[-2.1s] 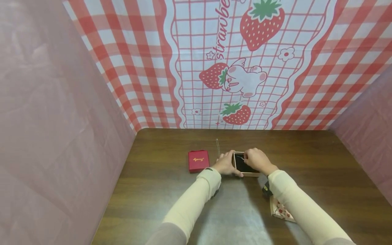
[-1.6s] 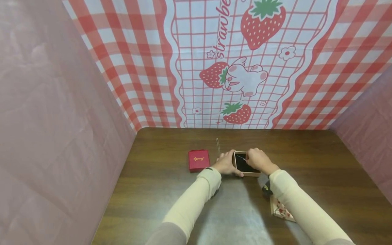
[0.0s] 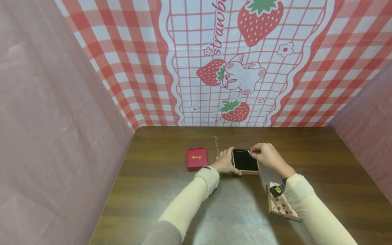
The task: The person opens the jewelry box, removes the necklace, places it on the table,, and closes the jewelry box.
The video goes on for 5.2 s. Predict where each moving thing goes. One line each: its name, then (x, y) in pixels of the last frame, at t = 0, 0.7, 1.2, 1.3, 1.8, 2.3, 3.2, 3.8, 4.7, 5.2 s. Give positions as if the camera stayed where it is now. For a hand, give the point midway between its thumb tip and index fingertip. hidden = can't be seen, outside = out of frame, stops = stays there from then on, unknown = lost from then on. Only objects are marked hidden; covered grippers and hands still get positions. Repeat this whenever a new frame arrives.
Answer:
silver necklace with curved pendant: (247, 151) (246, 149) (246, 148) (246, 148) (246, 148) (246, 147) (245, 146) (246, 146) (247, 145) (249, 142)
left hand: (241, 160) (239, 156) (242, 154) (243, 155) (242, 158) (241, 157) (241, 154) (243, 152) (243, 149) (242, 148)
right hand: (253, 153) (251, 150) (251, 149) (251, 149) (251, 149) (250, 148) (249, 147) (250, 146) (253, 144) (254, 142)

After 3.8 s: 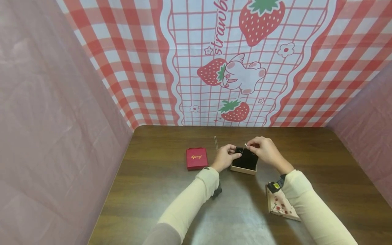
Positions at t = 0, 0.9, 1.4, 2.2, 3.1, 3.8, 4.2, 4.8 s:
silver necklace with curved pendant: (246, 146) (247, 145) (249, 142) (249, 139) (246, 138) (245, 136) (249, 134) (262, 136)
black foam insert: (245, 159) (246, 155) (246, 155) (246, 156) (252, 162) (250, 161) stops
right hand: (250, 146) (253, 144) (254, 142) (255, 139) (252, 135) (252, 132) (256, 131) (266, 128)

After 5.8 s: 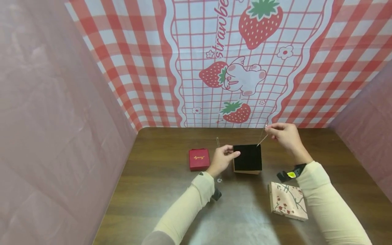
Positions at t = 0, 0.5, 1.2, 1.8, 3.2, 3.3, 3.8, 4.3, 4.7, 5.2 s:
silver necklace with curved pendant: (264, 137) (265, 136) (268, 132) (270, 136) (281, 129) (277, 132) (273, 150) (273, 156) (274, 158) (273, 160)
right hand: (269, 128) (270, 125) (276, 122) (275, 125) (288, 119) (287, 123) (281, 157) (280, 171) (281, 175) (281, 177)

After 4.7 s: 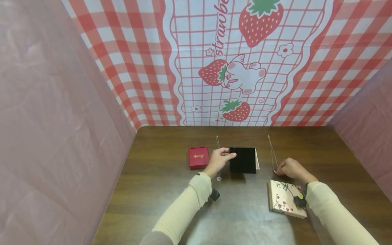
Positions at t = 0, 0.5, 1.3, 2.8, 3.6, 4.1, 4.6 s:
right hand: (280, 174) (280, 176) (280, 170) (270, 152) (259, 150) stops

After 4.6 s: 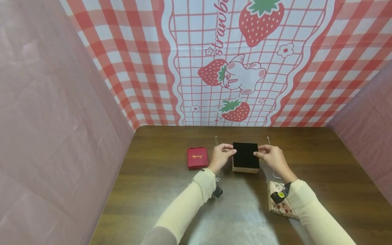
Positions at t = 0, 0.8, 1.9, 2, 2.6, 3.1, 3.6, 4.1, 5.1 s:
left hand: (238, 149) (238, 152) (238, 154) (239, 154) (239, 156) (240, 157) (241, 162) stops
right hand: (258, 150) (258, 151) (257, 152) (257, 152) (255, 157) (254, 159) (253, 163) stops

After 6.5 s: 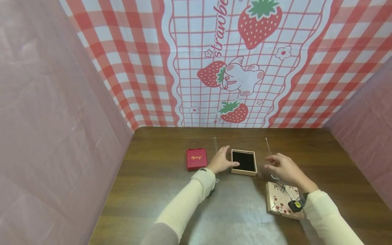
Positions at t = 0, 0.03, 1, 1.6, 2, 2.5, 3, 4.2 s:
floral jewelry box lid: (284, 200) (284, 200) (284, 200) (284, 200) (285, 200) (285, 200) (284, 200) (278, 184)
left hand: (237, 154) (237, 154) (240, 158) (240, 159) stops
right hand: (268, 163) (268, 163) (277, 179) (283, 190) (284, 195) (283, 198) (282, 199) (278, 184)

